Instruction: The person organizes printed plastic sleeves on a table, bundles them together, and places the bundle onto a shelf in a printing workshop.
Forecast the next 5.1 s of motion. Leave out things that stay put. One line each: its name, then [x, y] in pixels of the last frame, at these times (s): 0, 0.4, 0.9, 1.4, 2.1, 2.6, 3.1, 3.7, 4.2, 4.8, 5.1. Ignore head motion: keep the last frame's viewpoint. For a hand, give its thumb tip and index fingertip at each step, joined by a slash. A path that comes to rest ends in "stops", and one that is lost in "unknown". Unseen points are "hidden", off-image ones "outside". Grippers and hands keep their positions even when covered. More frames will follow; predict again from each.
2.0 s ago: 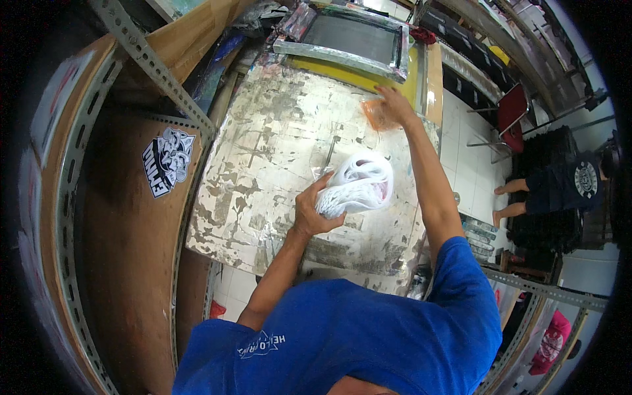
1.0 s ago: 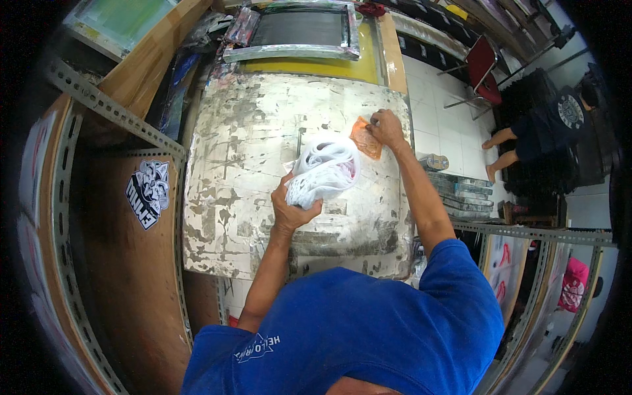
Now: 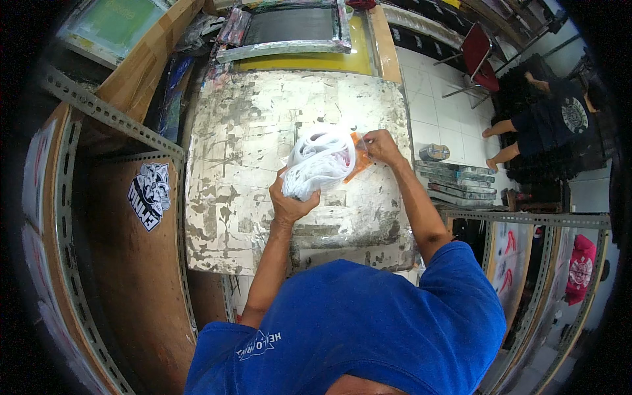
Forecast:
bundle of white printed plastic sleeves: [319, 162] [318, 161] [318, 162] [317, 160] [283, 154] [280, 151] [293, 159] [303, 159] stops
left hand: [317, 190]/[298, 167] [316, 190]/[296, 166] [316, 190]/[297, 166] [316, 190]/[297, 167] [288, 173]/[267, 152] [286, 172]/[266, 150] [297, 185]/[273, 160] [310, 189]/[297, 168] stops
right hand: [363, 142]/[363, 140] [385, 122]/[385, 123] [380, 123]/[381, 121] [374, 120]/[374, 117] [424, 260]/[425, 260] [420, 224]/[420, 223] [381, 134]/[388, 129] [354, 142]/[360, 140] [355, 152]/[348, 148] [368, 144]/[366, 141] [375, 137]/[375, 138]

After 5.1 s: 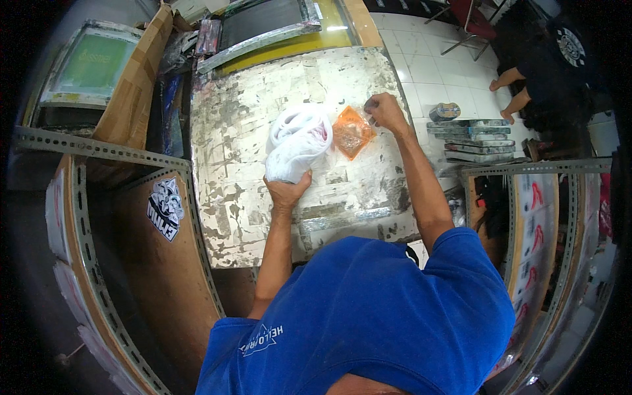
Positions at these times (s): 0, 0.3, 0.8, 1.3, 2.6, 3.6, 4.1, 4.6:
bundle of white printed plastic sleeves: [298, 143] [299, 143] [300, 142] [314, 139] [317, 144] [324, 142] [325, 144] [328, 149]
thin rubber band: [369, 107] [372, 104] [357, 92] [281, 146] hidden hidden hidden hidden
left hand: [310, 170]/[290, 151] [310, 169]/[289, 150] [310, 170]/[280, 145] [317, 169]/[266, 140] [318, 165]/[286, 152] [321, 171]/[292, 156] stops
right hand: [367, 108]/[368, 108] [377, 103]/[379, 104] [354, 89]/[354, 87] [285, 131]/[280, 132] [338, 161]/[339, 155] [322, 125]/[339, 104] [299, 120]/[322, 105] [382, 186]/[355, 157]

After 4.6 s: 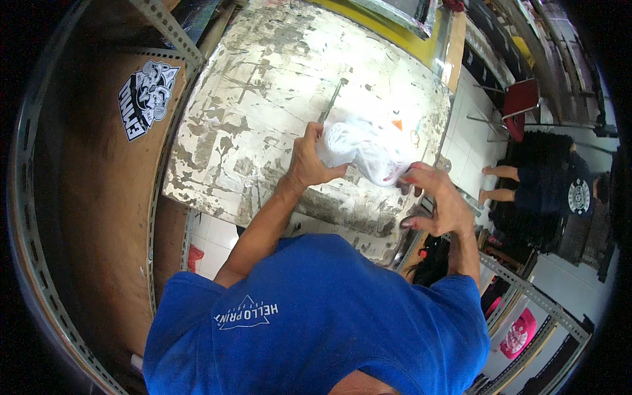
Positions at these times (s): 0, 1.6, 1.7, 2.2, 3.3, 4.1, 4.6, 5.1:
bundle of white printed plastic sleeves: [367, 150] [296, 114] [290, 109] [291, 114] [284, 106] [294, 100] [282, 85] [265, 95]
left hand: [347, 162]/[327, 129] [262, 117]/[299, 114] [262, 118]/[299, 120] [277, 167]/[239, 105] [292, 159]/[254, 110] [319, 130]/[261, 106] [295, 127]/[257, 85] [301, 127]/[240, 85]
right hand: [408, 225]/[403, 185] [327, 160]/[330, 79] [328, 161]/[327, 78] [334, 157]/[347, 78] [299, 131]/[311, 117] [285, 134]/[304, 79] [295, 138]/[312, 42] [287, 112]/[262, 56]

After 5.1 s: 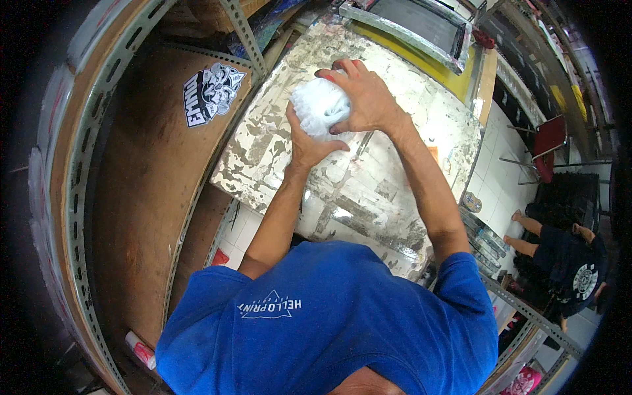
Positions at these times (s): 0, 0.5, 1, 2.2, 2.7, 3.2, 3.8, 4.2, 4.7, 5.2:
bundle of white printed plastic sleeves: [321, 107] [329, 107] [332, 104] [337, 105] [350, 109] [352, 109] [349, 107] [353, 107] [354, 108] [357, 113]
thin rubber band: hidden hidden [444, 188] hidden [323, 83] [313, 90] [319, 132] [332, 117] [347, 99] [361, 82]
left hand: [347, 141]/[299, 96] [345, 135]/[321, 95] [335, 135]/[326, 102] [340, 139]/[325, 101] [348, 141]/[308, 85] [349, 140]/[316, 100] [347, 136]/[318, 105] [351, 130]/[323, 104] [351, 136]/[326, 106] [351, 139]/[329, 109]
right hand: [338, 123]/[322, 73] [339, 128]/[335, 77] [442, 181]/[450, 176] [450, 143]/[451, 138] [328, 80]/[326, 77] [315, 79]/[315, 79] [360, 147]/[333, 142] [352, 171]/[347, 161] [357, 96]/[382, 85] [380, 89]/[393, 88]

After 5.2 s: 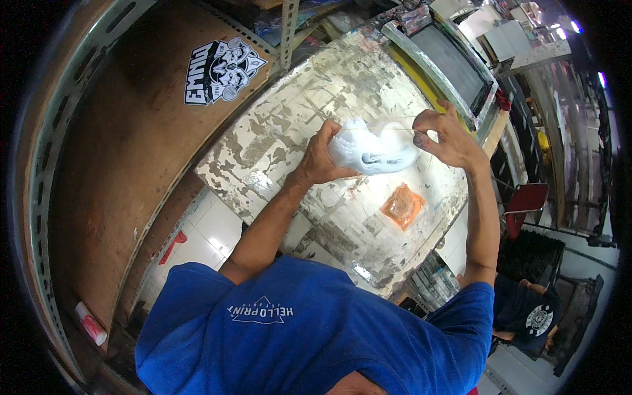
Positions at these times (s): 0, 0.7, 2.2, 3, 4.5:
left hand: [358, 171]/[344, 133] [363, 172]/[347, 135] [370, 171]/[351, 139] [370, 171]/[352, 135] [342, 177]/[341, 136]
right hand: [409, 138]/[418, 137] [439, 159]/[425, 141] [410, 169]/[417, 161] [373, 226]/[372, 205] [367, 186]/[391, 143]

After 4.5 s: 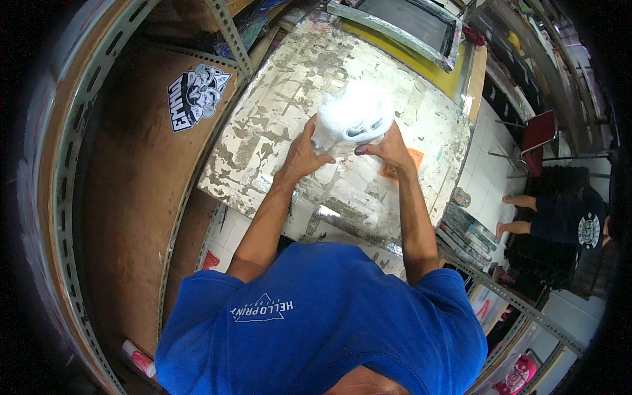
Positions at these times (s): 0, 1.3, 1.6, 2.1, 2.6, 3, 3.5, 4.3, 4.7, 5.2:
bundle of white printed plastic sleeves: [354, 116] [352, 112] [352, 113] [350, 115] [349, 114] [349, 110] [341, 153] [347, 171] [351, 171] [352, 177]
left hand: [332, 154]/[317, 116] [324, 154]/[318, 154] [325, 149]/[311, 132] [320, 150]/[309, 133] [345, 152]/[325, 102] [350, 126]/[330, 100] [340, 180]/[316, 137] [314, 208]/[311, 170] [331, 121]/[352, 113] [319, 142]/[350, 142]
right hand: [355, 153]/[367, 106] [349, 147]/[371, 105] [350, 147]/[371, 105] [349, 148]/[370, 103] [335, 155]/[375, 107] [342, 133]/[370, 97] [345, 174]/[358, 131] [310, 199]/[374, 173] [308, 186]/[373, 195] [315, 185]/[370, 190]

